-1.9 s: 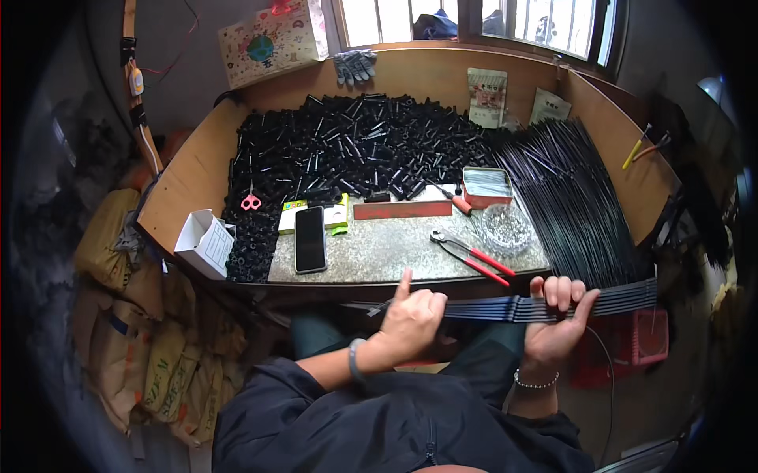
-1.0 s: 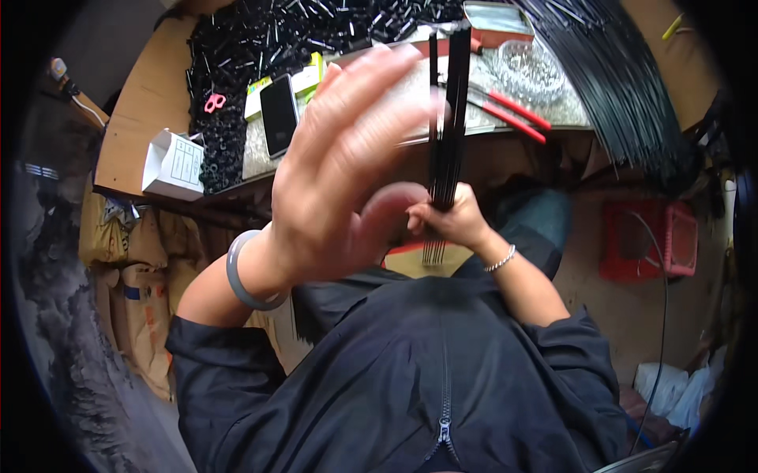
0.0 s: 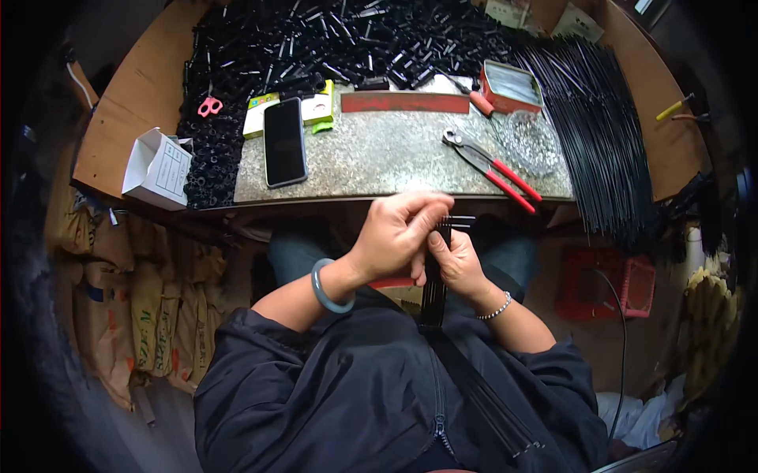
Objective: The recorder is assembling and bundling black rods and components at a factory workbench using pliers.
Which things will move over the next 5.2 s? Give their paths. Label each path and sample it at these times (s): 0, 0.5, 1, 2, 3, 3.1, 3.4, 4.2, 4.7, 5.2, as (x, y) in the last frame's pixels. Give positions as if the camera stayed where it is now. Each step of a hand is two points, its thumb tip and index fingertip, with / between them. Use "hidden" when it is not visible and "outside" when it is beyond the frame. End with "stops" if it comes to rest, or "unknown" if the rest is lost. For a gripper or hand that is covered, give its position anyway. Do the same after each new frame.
bundle of black umbrella ribs threaded with wire: (434, 305) (438, 305) (442, 304) (449, 300) (433, 324) (434, 322) (434, 321) stops
slim black plastic runner tube: hidden hidden hidden hidden (397, 237) (397, 235) (399, 228) (419, 218) (427, 222) (433, 230)
black plastic stepped top cap: hidden hidden hidden hidden (374, 236) (375, 234) (375, 226) (380, 210) (393, 212) (382, 222)
left hand: (437, 209)/(448, 213) (412, 129)/(411, 108) (364, 76)/(362, 67) (446, 61)/(437, 54) (397, 238)/(417, 237) (399, 238)/(418, 237) (395, 225)/(418, 225) (410, 206)/(423, 189) (421, 216)/(434, 217) (412, 220)/(436, 217)
right hand: (432, 232)/(414, 255) (442, 239)/(431, 239) unknown

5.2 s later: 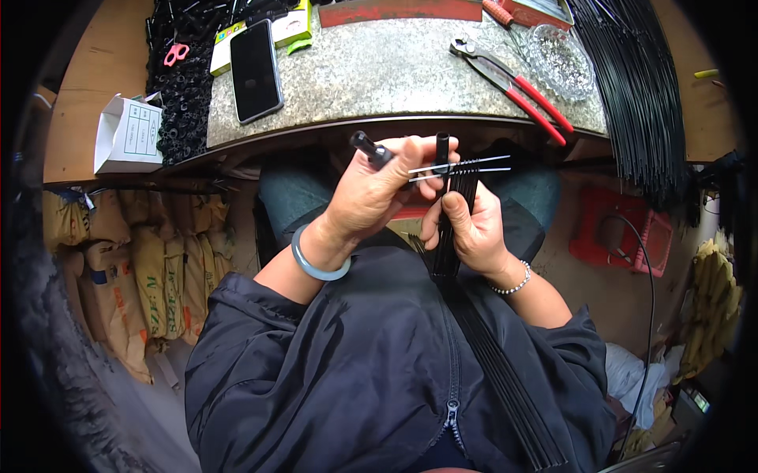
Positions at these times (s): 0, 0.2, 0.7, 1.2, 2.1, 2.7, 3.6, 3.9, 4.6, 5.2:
slim black plastic runner tube: (442, 160) (443, 157) (441, 160) (445, 163) (441, 163) hidden hidden (445, 167) (450, 178) (446, 178)
black plastic stepped top cap: (373, 150) (371, 157) (378, 163) (391, 152) (359, 104) (444, 109) (443, 110) (444, 108) (453, 122) (447, 117)
left hand: (412, 146)/(446, 142) (408, 148)/(445, 139) (438, 179)/(445, 145) (436, 174)/(439, 167) (402, 122)/(415, 114) (444, 109)/(455, 98) (445, 135)/(461, 140) (444, 135)/(455, 134) (456, 184)/(467, 128) (448, 142)/(466, 140)
right hand: (449, 195)/(428, 187) (450, 190)/(427, 177) (458, 190)/(434, 174) (470, 185)/(432, 185) (461, 170)/(428, 220) unknown

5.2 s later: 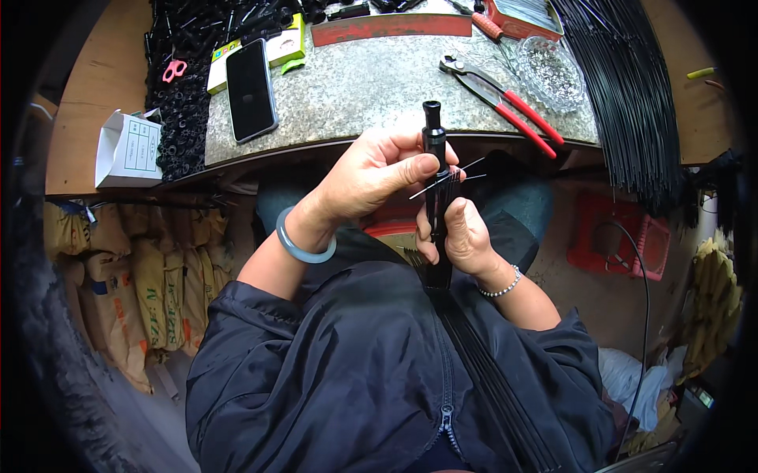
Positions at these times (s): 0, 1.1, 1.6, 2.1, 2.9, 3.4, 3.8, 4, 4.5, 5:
bundle of black umbrella ribs threaded with wire: (438, 281) (439, 281) (434, 283) (475, 341) (422, 149) (366, 142) (364, 139) (356, 135) stops
slim black plastic runner tube: (435, 195) (432, 195) (439, 212) hidden hidden hidden hidden hidden hidden hidden
black plastic stepped top cap: (434, 136) (430, 138) (438, 145) (465, 288) (422, 119) (406, 93) (398, 89) (386, 83) stops
left hand: (435, 161)/(453, 158) (431, 165)/(450, 155) (441, 196)/(450, 154) (444, 287)/(463, 255) (419, 194)/(399, 95) (404, 138)/(396, 106) (401, 135)/(396, 102) (390, 130)/(382, 98) (387, 131)/(381, 99) (383, 136)/(386, 100)
right hand: (458, 200)/(425, 237) (457, 191)/(423, 239) (461, 191)/(429, 239) (462, 281)/(426, 269) (441, 145)/(403, 171) (418, 159)/(409, 150) (414, 146)/(404, 142) (407, 142)/(397, 135) (408, 142)/(398, 137) (403, 145)/(393, 144)

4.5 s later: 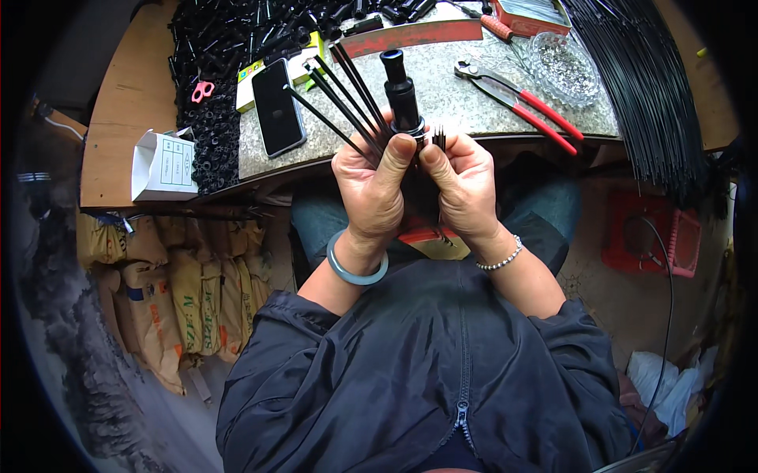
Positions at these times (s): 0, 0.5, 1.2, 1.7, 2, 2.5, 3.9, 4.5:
bundle of black umbrella ribs threaded with wire: (377, 144) (374, 145) (376, 148) (384, 139) (376, 146) (378, 151) (352, 131) (339, 125)
black plastic stepped top cap: (402, 95) (401, 99) (401, 102) (402, 102) (395, 106) (398, 117) (385, 130) (368, 125)
left hand: (403, 140)/(395, 110) (399, 145)/(401, 111) (409, 145)/(398, 111) (413, 147)/(406, 108) (399, 150)/(399, 110) (404, 163)/(406, 117) (445, 146)/(447, 108) (437, 129)/(442, 101)
right hand: (425, 149)/(416, 145) (420, 152)/(413, 151) (427, 153)/(420, 145) (430, 161)/(430, 152) (420, 159)/(424, 142) (424, 156)/(419, 157) (412, 193)/(441, 143) (429, 188)/(438, 188)

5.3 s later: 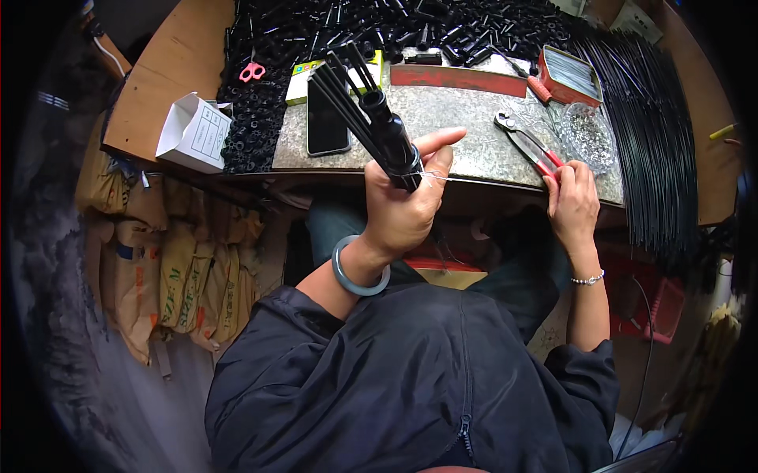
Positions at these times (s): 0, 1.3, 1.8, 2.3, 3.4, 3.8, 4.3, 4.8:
bundle of black umbrella ribs threaded with wire: (367, 132) (389, 140) (401, 145) (402, 147) (450, 164) (443, 159) (412, 133) (413, 158)
black plastic stepped top cap: (391, 134) (416, 147) (424, 152) (427, 153) (470, 176) (468, 168) (433, 132) (443, 164)
red-handled pliers: (535, 151) (489, 260) (495, 229) (490, 236) (544, 164) (555, 156) (532, 213) (508, 269)
left hand: (445, 154)/(457, 132) (460, 177)/(473, 152) (455, 187)/(473, 155) (461, 182)/(479, 164) (495, 220)/(508, 188) (494, 195)/(501, 188) (461, 161)/(472, 144) (478, 193)/(487, 158)
right hand: (550, 176)/(561, 176) (506, 339)/(497, 308) (518, 256)/(527, 221) (511, 279)/(498, 229) (468, 225)/(481, 206) (487, 215)/(501, 188) (549, 245)/(563, 228) (520, 333)/(528, 311)

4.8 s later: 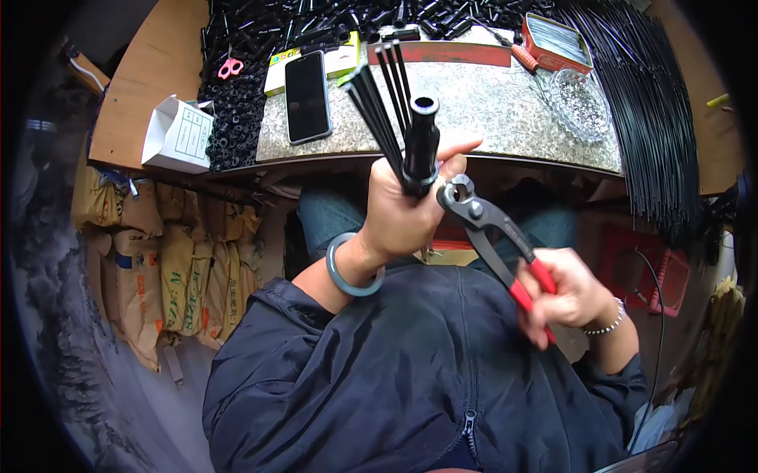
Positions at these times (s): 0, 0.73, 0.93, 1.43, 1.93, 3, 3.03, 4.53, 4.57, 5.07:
bundle of black umbrella ribs threaded with wire: (388, 136) (391, 141) (389, 136) (389, 134) (395, 135) (410, 133) (410, 133) (392, 138) (389, 138) (411, 139)
black plastic stepped top cap: (422, 140) (423, 147) (418, 139) (419, 137) (425, 141) (438, 134) (438, 134) (415, 141) (412, 140) (437, 139)
red-handled pliers: (500, 246) (493, 252) (494, 234) (498, 226) (486, 238) (498, 216) (498, 216) (550, 84) (547, 82) (612, 82)
left hand: (461, 166)/(468, 129) (465, 177)/(478, 145) (464, 178)/(475, 144) (459, 178)/(470, 144) (470, 183)/(475, 146) (467, 169)/(479, 143) (468, 170)/(480, 144) (462, 161)/(475, 137) (461, 161)/(475, 136) (478, 165)/(494, 140)
right hand: (519, 314)/(526, 290) (508, 315)/(492, 279) (496, 300)/(497, 228) (513, 288)/(515, 217) (495, 306)/(497, 255) (524, 257)/(519, 213) (525, 260)/(516, 218) (564, 98)/(570, 94) (563, 97)/(568, 92) (579, 93)/(573, 102)

